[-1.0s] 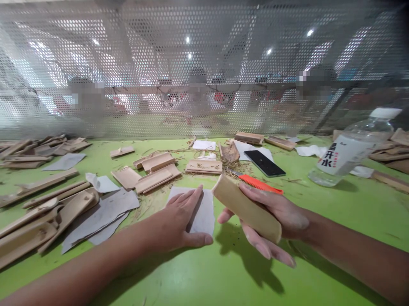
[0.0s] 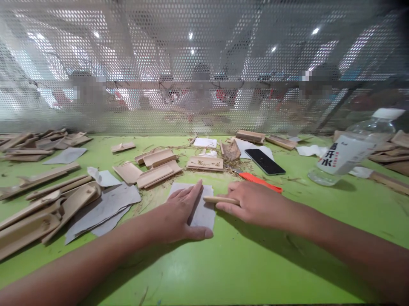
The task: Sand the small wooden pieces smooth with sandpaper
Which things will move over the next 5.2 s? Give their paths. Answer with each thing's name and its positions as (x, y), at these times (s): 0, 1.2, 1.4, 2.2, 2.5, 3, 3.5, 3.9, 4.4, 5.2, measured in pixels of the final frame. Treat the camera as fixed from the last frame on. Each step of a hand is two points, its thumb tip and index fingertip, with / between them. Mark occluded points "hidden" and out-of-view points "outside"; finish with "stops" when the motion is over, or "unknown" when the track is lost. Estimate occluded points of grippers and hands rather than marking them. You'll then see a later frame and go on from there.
small curved bamboo piece: (224, 201) (222, 207) (220, 209) (217, 211) (229, 186) (240, 197) (239, 200) (245, 220) (241, 226) (217, 201)
right hand: (213, 215)/(231, 223) (229, 202)/(223, 224) (223, 210)/(207, 204) (220, 211)/(211, 196) (226, 193)/(220, 174) (243, 189)/(237, 211) (243, 192)/(233, 212) (260, 216)/(214, 211) (260, 225)/(215, 219) (221, 208)/(209, 198)

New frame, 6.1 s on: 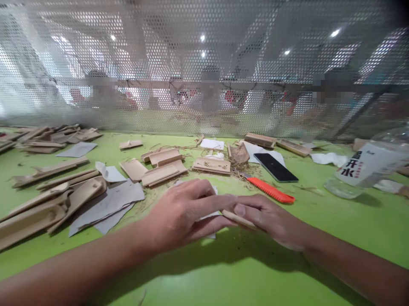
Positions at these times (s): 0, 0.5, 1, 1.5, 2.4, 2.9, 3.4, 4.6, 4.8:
small curved bamboo piece: (238, 219) (239, 215) (224, 191) (216, 202) (233, 203) (235, 201) (237, 206) (223, 204) (231, 187)
left hand: (229, 220)/(238, 202) (224, 208)/(230, 199) (202, 192)/(206, 196) (218, 189)/(212, 198) (217, 184)/(218, 198) (217, 186)/(221, 195) (219, 190)/(219, 198) (213, 235)/(200, 182) (213, 235)/(201, 181)
right hand: (228, 208)/(210, 210) (231, 198)/(217, 213) (250, 176)/(218, 193) (245, 187)/(230, 218) (225, 231)/(232, 229) (230, 218)/(241, 217) (232, 196)/(227, 205) (223, 210)/(223, 192) (227, 190)/(228, 180)

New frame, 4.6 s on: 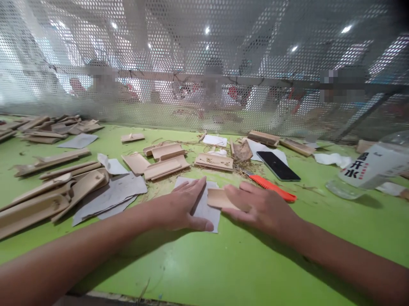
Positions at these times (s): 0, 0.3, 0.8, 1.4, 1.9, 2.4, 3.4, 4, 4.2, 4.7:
small curved bamboo piece: (225, 200) (234, 183) (243, 197) (228, 201) (237, 175) (265, 222) (251, 203) (267, 194) (275, 188) (269, 185)
gray sandpaper sheet with white back: (201, 205) (201, 205) (201, 205) (201, 205) (201, 205) (201, 205) (201, 205) (209, 182) (221, 158) (213, 155)
left hand: (214, 229)/(202, 177) (215, 229)/(203, 176) (215, 232)/(206, 183) (215, 230)/(202, 175) (206, 191)/(203, 176) (251, 205)/(241, 204) (207, 180)/(200, 172) (202, 169)/(191, 163) (211, 154)/(198, 159) (204, 182)/(200, 172)
right hand: (225, 206)/(225, 188) (231, 186)/(231, 176) (246, 187)/(231, 205) (225, 206)/(226, 198) (238, 177)/(238, 177) (263, 205)/(245, 227) (247, 201)/(246, 202) (266, 193)/(259, 192) (269, 191)/(259, 194) (266, 188)/(250, 191)

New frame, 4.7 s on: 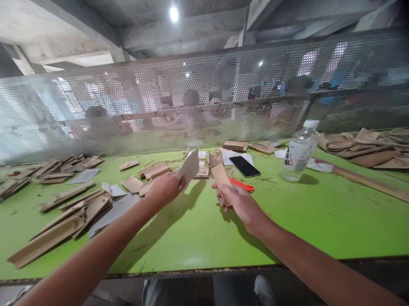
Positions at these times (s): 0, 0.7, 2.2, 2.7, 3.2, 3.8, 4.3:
small curved bamboo piece: (222, 182) (222, 183) (204, 215) (206, 215) (208, 222) (212, 221) (215, 221)
gray sandpaper sheet with white back: (189, 168) (188, 171) hidden (202, 187) (205, 191) (209, 196) (207, 186)
right hand: (218, 184)/(213, 189) (218, 184)/(213, 189) (207, 220)/(201, 198) (205, 220)/(199, 197) (208, 218)/(203, 197) (209, 213)/(201, 196) (219, 208)/(202, 223)

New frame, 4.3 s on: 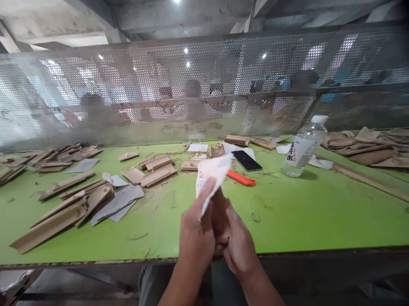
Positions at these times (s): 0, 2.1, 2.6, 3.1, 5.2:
gray sandpaper sheet with white back: (212, 178) (198, 173) (220, 185) (218, 181) hidden
left hand: (208, 200)/(214, 186) (206, 199)/(209, 184) (218, 203)/(223, 180) (218, 202)/(223, 182) unknown

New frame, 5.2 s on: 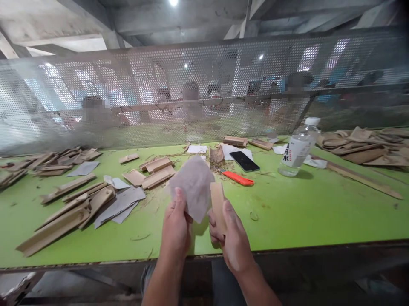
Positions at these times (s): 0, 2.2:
small curved bamboo piece: (219, 207) (210, 205)
right hand: (223, 201)/(209, 201) (212, 210)/(206, 189)

